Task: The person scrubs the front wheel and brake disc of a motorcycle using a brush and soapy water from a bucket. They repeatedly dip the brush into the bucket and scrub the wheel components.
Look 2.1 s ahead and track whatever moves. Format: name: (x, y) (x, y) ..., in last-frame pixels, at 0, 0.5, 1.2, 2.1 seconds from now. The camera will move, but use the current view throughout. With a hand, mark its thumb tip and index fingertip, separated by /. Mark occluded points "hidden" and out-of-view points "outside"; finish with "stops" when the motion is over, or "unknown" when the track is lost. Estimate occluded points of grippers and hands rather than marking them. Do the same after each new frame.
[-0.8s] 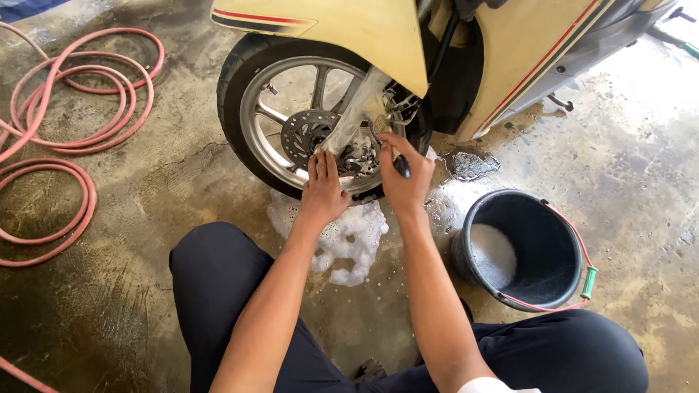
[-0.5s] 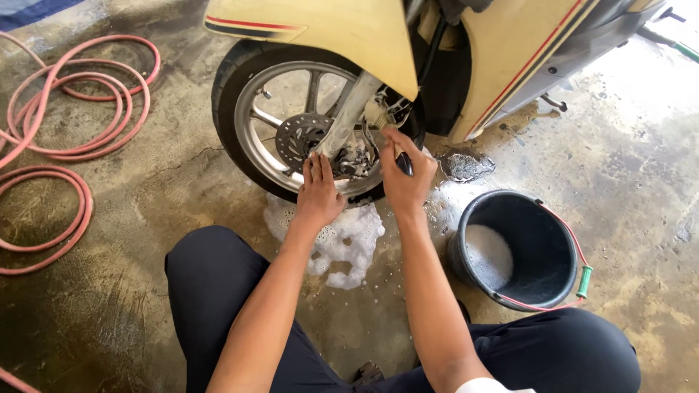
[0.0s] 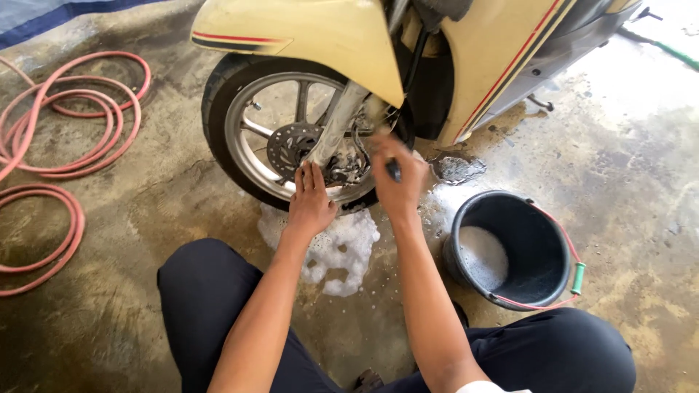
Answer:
small brush with black handle: (386, 147) (425, 168) (475, 242) (504, 210)
left hand: (330, 203)/(313, 165) (362, 187)/(356, 139) (423, 227)/(440, 190) (407, 223)/(420, 174)
right hand: (379, 150)/(371, 147) (429, 176)/(420, 164) (472, 243)/(472, 239) (498, 212)/(499, 204)

